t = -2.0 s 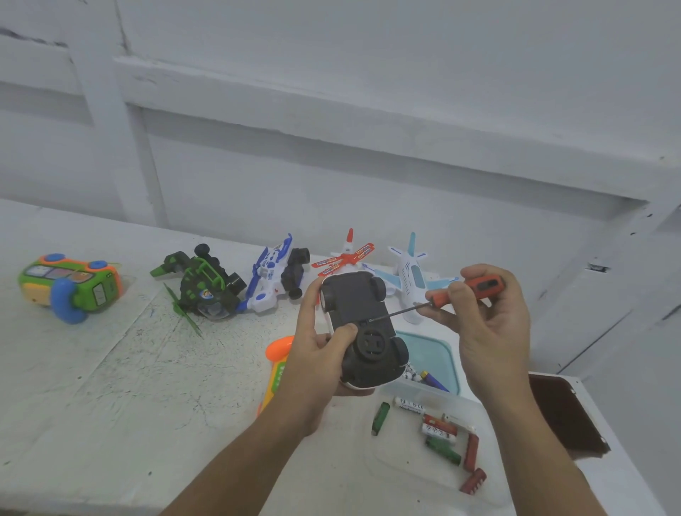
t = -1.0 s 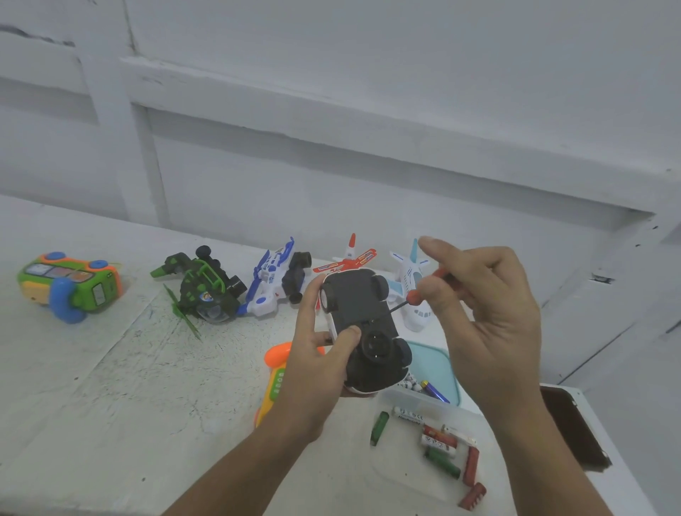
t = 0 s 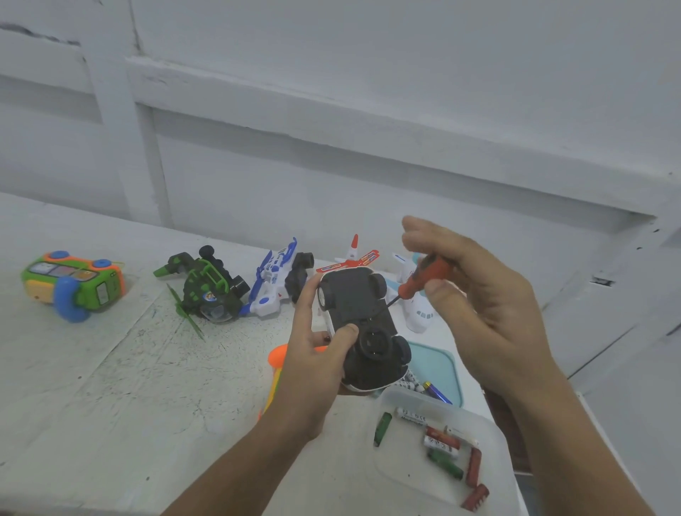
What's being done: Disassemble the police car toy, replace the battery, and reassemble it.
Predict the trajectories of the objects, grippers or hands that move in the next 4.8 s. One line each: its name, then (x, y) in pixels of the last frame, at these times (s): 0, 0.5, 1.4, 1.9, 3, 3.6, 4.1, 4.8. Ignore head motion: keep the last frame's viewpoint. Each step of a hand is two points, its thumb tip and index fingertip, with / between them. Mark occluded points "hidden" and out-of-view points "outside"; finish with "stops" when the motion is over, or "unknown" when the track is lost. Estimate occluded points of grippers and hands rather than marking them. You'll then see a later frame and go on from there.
red-handled screwdriver: (416, 282) (411, 280) (409, 271) (413, 267) (416, 263) (412, 267) (419, 264) (452, 290)
right hand: (425, 276)/(404, 241) (405, 277)/(394, 258) (400, 270)/(395, 249) (398, 270)/(390, 240) (402, 272)/(393, 233) (399, 280)/(399, 231) (398, 273)/(401, 224) (423, 301)/(485, 255)

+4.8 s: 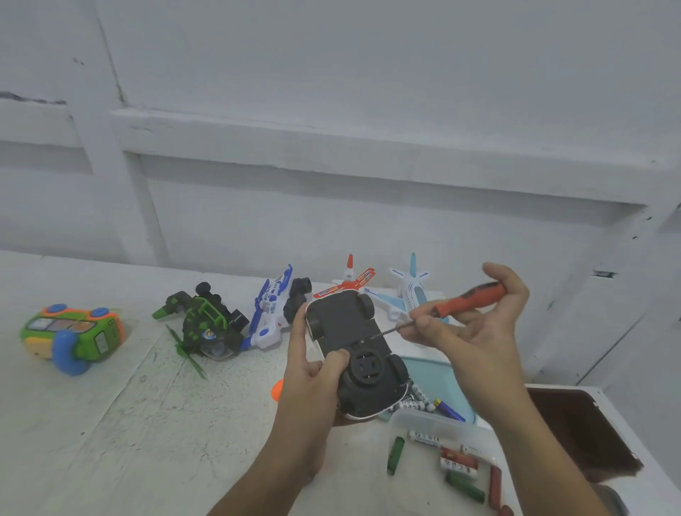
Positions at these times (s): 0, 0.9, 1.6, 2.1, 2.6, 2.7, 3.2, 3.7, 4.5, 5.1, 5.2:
police car toy with black underside: (356, 352) (359, 346) (357, 340) (356, 338) (355, 336) (356, 334) (357, 337) (349, 333) (351, 341) (354, 347) (354, 347)
red-handled screwdriver: (445, 309) (437, 343) (435, 335) (433, 333) (429, 326) (436, 316) (436, 300) (397, 287) (390, 281) (381, 290) (384, 285)
left hand: (350, 352)/(319, 295) (347, 341)/(323, 293) (343, 333)/(316, 283) (341, 330)/(315, 282) (339, 329)/(316, 281) (341, 330)/(314, 279) (343, 332)/(311, 277) (337, 330)/(306, 276) (336, 336)/(307, 284) (338, 342)/(306, 289) (341, 338)/(306, 289)
right hand: (418, 322)/(473, 271) (407, 336)/(471, 334) (406, 336)/(474, 324) (405, 332)/(471, 321) (403, 325)/(464, 308) (410, 319)/(468, 298) (413, 312)/(462, 271) (382, 297)/(394, 263) (373, 280)/(371, 257) (387, 284)/(357, 260) (369, 289)/(359, 260)

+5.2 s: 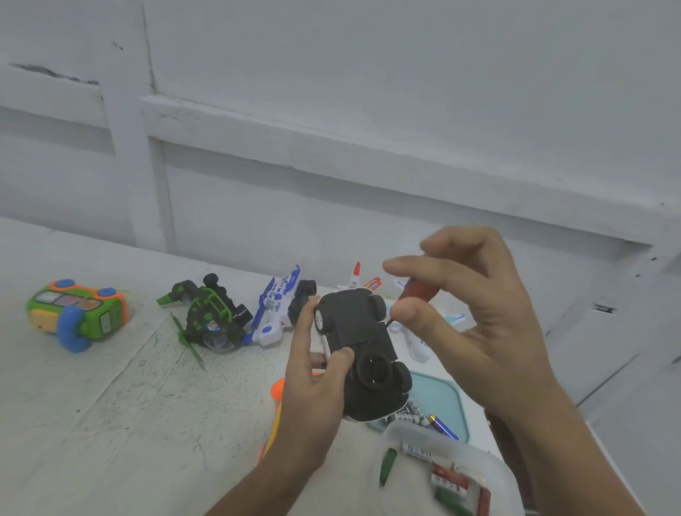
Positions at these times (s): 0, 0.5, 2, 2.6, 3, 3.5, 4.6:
red-handled screwdriver: (410, 297) (400, 301) (440, 340) (429, 344) (430, 344) (457, 332) (437, 336)
right hand: (395, 299)/(386, 270) (418, 294)/(386, 256) (415, 343)/(473, 320) (408, 339)/(458, 330) (411, 337)/(457, 330) (433, 334)/(500, 303) (412, 336)/(445, 306)

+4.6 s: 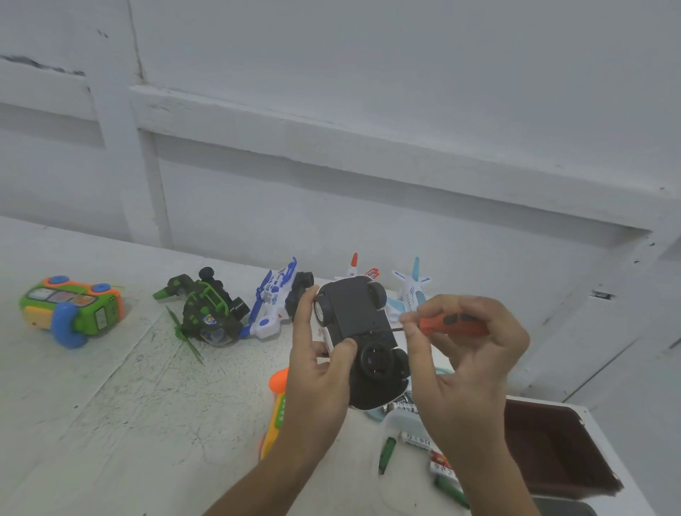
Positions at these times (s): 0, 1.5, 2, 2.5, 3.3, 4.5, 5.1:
police car toy with black underside: (362, 342) (358, 346) (362, 349) (362, 352) (368, 350) (381, 324) (379, 322)
red-handled screwdriver: (433, 325) (406, 300) (407, 297) (407, 302) (415, 297) (447, 316) (440, 320)
left hand: (350, 336)/(322, 280) (346, 340)/(318, 285) (346, 344)/(320, 287) (345, 346)/(317, 291) (351, 344)/(326, 289) (367, 320)/(344, 273) (365, 317)/(344, 270)
right hand: (408, 326)/(441, 294) (419, 292)/(415, 246) (430, 297)/(407, 248) (418, 297)/(399, 266) (424, 296)/(404, 261) (418, 322)/(472, 302) (411, 319)/(465, 310)

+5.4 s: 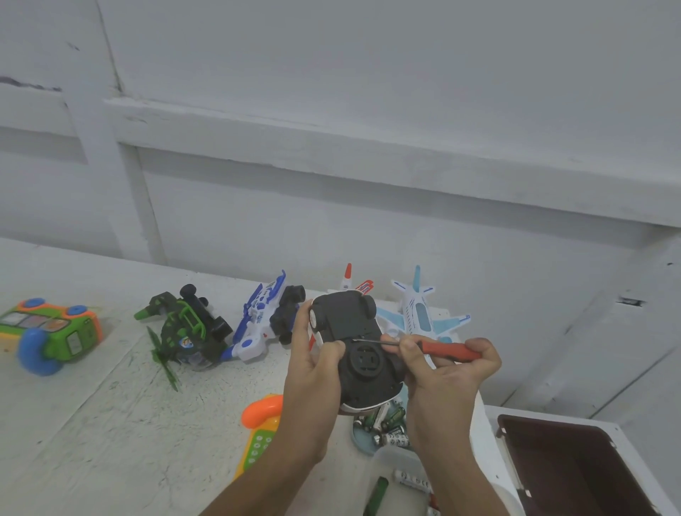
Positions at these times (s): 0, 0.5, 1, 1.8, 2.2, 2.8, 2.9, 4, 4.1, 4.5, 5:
police car toy with black underside: (358, 350) (353, 355) (357, 356) (359, 365) (353, 369) (358, 373) (361, 374) (363, 385) (358, 384) (357, 387) (350, 386)
red-handled screwdriver: (429, 347) (424, 352) (434, 362) (437, 375) (426, 365) (443, 365) (456, 359) (405, 360) (397, 357) (397, 345) (392, 337)
left hand: (340, 344)/(319, 289) (335, 349)/(314, 293) (344, 352)/(322, 295) (349, 356)/(341, 297) (342, 360)/(330, 299) (341, 364)/(332, 299) (343, 369)/(333, 301) (344, 384)/(331, 310) (340, 384)/(324, 311) (340, 385)/(322, 312) (335, 382)/(314, 310)
right hand: (401, 342)/(458, 335) (400, 342)/(454, 336) (412, 356)/(466, 354) (400, 366)/(434, 358) (391, 361)/(452, 344) (411, 365)/(487, 358) (422, 358)/(497, 344) (412, 334)/(398, 326) (411, 333)/(400, 309) (397, 334)/(381, 308) (418, 326)/(376, 290)

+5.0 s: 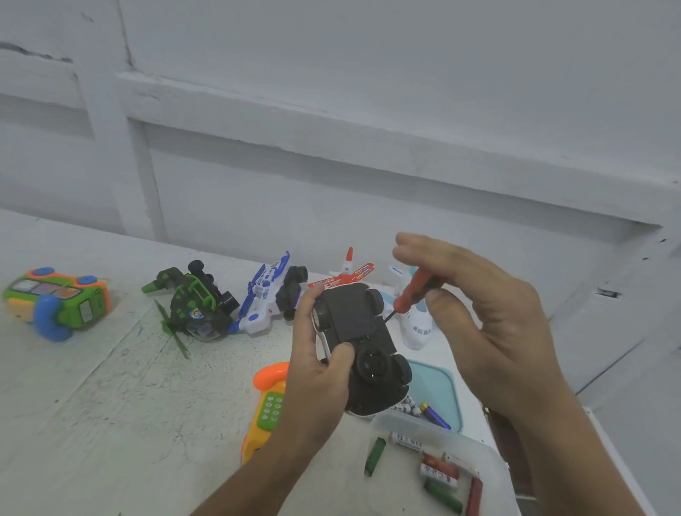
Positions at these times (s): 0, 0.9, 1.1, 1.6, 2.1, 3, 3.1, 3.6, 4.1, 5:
red-handled screwdriver: (410, 294) (410, 291) (414, 282) (408, 296) (411, 298) (423, 285) (415, 286) (417, 282) (417, 286) (407, 279)
right hand: (433, 285)/(398, 252) (425, 274)/(402, 231) (403, 282)/(395, 257) (402, 277)/(399, 256) (401, 278)/(401, 253) (409, 270)/(402, 245) (411, 271)/(405, 234) (426, 275)/(409, 229) (432, 278)/(402, 239) (421, 271)/(387, 235)

